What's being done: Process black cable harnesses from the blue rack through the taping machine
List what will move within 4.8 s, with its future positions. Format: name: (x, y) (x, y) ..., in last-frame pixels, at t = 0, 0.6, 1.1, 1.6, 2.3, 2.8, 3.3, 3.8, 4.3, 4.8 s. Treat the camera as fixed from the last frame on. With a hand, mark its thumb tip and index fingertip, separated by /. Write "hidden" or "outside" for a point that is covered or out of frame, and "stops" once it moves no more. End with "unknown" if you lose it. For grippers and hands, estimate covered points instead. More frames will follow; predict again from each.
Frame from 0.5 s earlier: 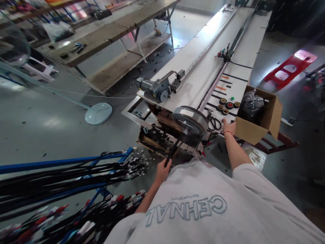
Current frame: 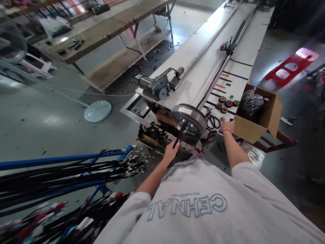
black cable harness: (178, 138) (182, 133) (176, 142) (176, 142) (201, 100) (203, 99) (205, 93) (207, 88) (210, 83) (212, 81)
left hand: (179, 143)/(179, 147) (181, 137)/(181, 143) (176, 154)/(174, 159) (171, 154)/(170, 160) (180, 140)/(181, 144) (179, 139)/(180, 145) unknown

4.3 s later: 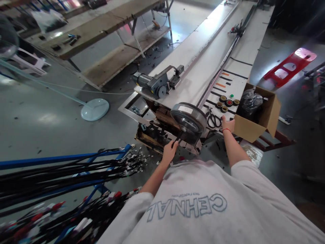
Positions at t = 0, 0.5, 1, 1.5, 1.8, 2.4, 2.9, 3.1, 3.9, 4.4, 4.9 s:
black cable harness: (211, 81) (213, 80) (212, 80) (213, 78) (214, 78) (213, 77) (215, 75) (215, 74) (211, 73) (209, 73) (176, 137)
black scissors: (213, 119) (213, 119) (213, 119) (213, 119) (213, 119) (213, 119) (213, 119) (213, 119) (210, 136) (210, 129) (214, 120)
left hand: (177, 142)/(177, 147) (173, 149)/(172, 151) (169, 155)/(169, 156) (174, 142)/(176, 144) (177, 139)/(178, 138) (179, 136)/(179, 141) unknown
right hand: (223, 115)/(230, 119) (223, 115)/(231, 119) (223, 115)/(230, 119) (223, 115)/(230, 119) (224, 115)/(231, 119) (223, 116)/(230, 119) (222, 116)/(228, 117) (206, 117)/(204, 120) (205, 138)/(203, 138) (203, 129)/(206, 139) (182, 124)/(182, 130)

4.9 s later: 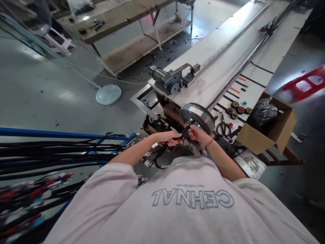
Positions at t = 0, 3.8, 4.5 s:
left hand: (183, 135)/(181, 143) outside outside
right hand: (190, 126)/(189, 130) outside unknown

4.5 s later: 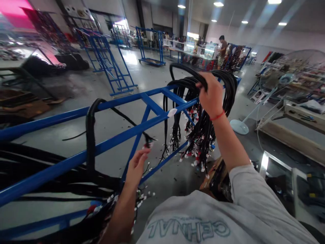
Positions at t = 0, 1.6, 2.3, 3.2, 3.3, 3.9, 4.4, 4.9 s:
black cable harness: (192, 72) (173, 158) outside (275, 224) (279, 229) (269, 222) (263, 218) (264, 218)
left hand: (147, 153)/(150, 151) (204, 185)/(196, 190) outside (274, 222)/(265, 223) (283, 230)/(276, 232) (270, 221)/(272, 224) (260, 215)/(266, 218) (259, 216)/(264, 219)
right hand: (199, 90)/(192, 78) (248, 201)/(240, 192) outside unknown

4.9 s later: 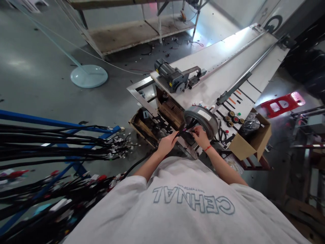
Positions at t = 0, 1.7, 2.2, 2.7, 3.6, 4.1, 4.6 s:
black cable harness: (179, 134) hidden hidden (183, 146) (177, 144) (174, 149) (182, 143)
gray metal sliding carriage: (234, 89) (242, 88) (224, 104) (240, 100) (243, 101) stops
right hand: (193, 133)/(192, 129) (226, 80)/(224, 87) (215, 98)/(216, 105) (221, 98)/(217, 98) (229, 117)/(234, 119) (229, 119)/(232, 117) (224, 132)/(231, 134)

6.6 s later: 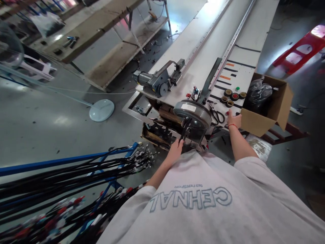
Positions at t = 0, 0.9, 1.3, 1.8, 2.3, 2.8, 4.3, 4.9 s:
black cable harness: (182, 137) (182, 143) (183, 142) (184, 156) (181, 145) (179, 143) (187, 144) (186, 145)
left hand: (183, 141)/(184, 144) (186, 144)/(182, 149) (187, 144)/(184, 148) (180, 145)/(180, 153) (189, 132)/(190, 132) (178, 130)/(177, 134) (187, 136)/(190, 146) (187, 145)/(186, 149)
right hand: (230, 110)/(237, 115) (229, 111)/(237, 115) (229, 111)/(237, 115) (229, 111)/(237, 115) (204, 93)/(201, 98) unknown

